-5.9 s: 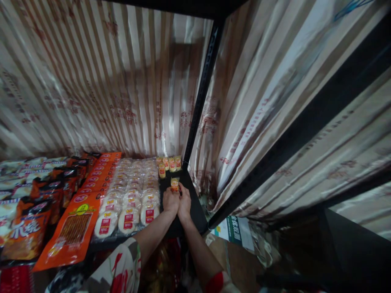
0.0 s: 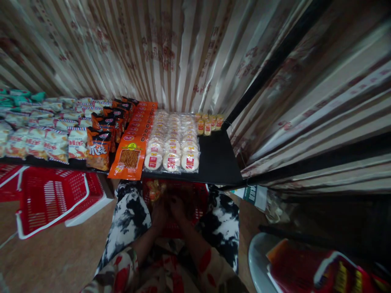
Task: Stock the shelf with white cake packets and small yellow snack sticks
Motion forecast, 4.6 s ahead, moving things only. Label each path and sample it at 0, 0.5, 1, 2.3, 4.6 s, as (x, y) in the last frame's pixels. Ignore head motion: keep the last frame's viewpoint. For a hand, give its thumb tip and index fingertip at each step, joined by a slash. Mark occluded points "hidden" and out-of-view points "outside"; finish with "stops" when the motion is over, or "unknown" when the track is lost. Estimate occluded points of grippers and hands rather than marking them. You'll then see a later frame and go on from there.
small yellow snack packet: hidden hidden (175, 204) (199, 191) (222, 133)
left hand: (164, 207)/(167, 198) (168, 209)/(169, 200) (176, 207)/(174, 198) (199, 198)/(198, 189) (223, 139)/(222, 139)
right hand: (170, 201)/(166, 197) (176, 203)/(171, 200) (182, 199)/(177, 197) (208, 183)/(205, 177) (226, 142)/(222, 136)

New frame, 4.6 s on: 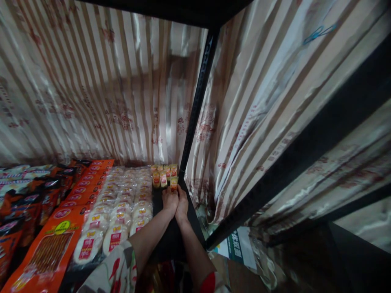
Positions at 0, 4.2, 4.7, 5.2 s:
right hand: (178, 193)/(176, 186) outside/(95, 279) (96, 287)/(101, 277) outside

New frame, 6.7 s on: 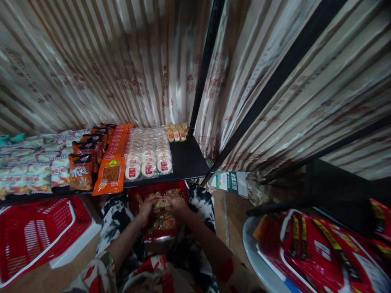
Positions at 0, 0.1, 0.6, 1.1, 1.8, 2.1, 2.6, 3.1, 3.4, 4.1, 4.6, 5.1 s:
small yellow snack packet: (162, 203) (163, 202) (170, 195) (180, 188) (184, 179) (186, 177) (187, 173) (191, 161) (192, 156) (194, 146) (194, 137) (193, 132)
right hand: (167, 208)/(162, 200) (168, 207)/(163, 200) (174, 201)/(170, 191) (182, 191)/(178, 184) (187, 179)/(181, 180) (189, 176)/(183, 178) (191, 174)/(185, 179) (191, 167)/(192, 162) (190, 164)/(192, 158) (194, 153)/(195, 148) (196, 147)/(195, 141) (195, 141)/(195, 136)

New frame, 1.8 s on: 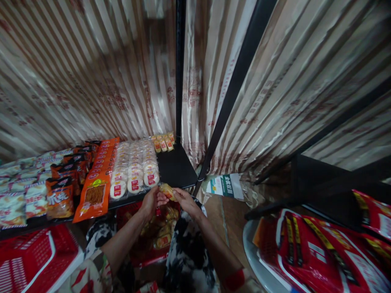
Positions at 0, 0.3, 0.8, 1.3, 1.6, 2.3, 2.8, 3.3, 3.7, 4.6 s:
small yellow snack packet: (167, 192) (170, 190) (171, 185) (174, 172) (176, 167) (179, 156) (179, 147) (178, 141) (176, 140) (175, 139)
left hand: (159, 186)/(164, 193) (164, 186)/(167, 191) (170, 181)/(169, 186) (174, 169)/(172, 174) (175, 164)/(175, 167) (177, 158)/(177, 157) (180, 154)/(181, 150) (179, 151)/(183, 146) (178, 150)/(180, 146) (176, 150)/(179, 147)
right hand: (172, 191)/(167, 192) (174, 187)/(169, 190) (177, 184)/(173, 190) (176, 178)/(178, 172) (176, 174)/(178, 168) (180, 162)/(181, 157) (183, 155)/(181, 149) (181, 149)/(181, 145) (178, 147)/(178, 142) (178, 148)/(177, 141)

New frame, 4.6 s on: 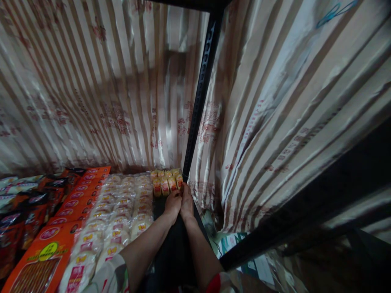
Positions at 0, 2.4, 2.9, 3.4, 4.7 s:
left hand: (180, 199)/(184, 194) outside outside outside outside

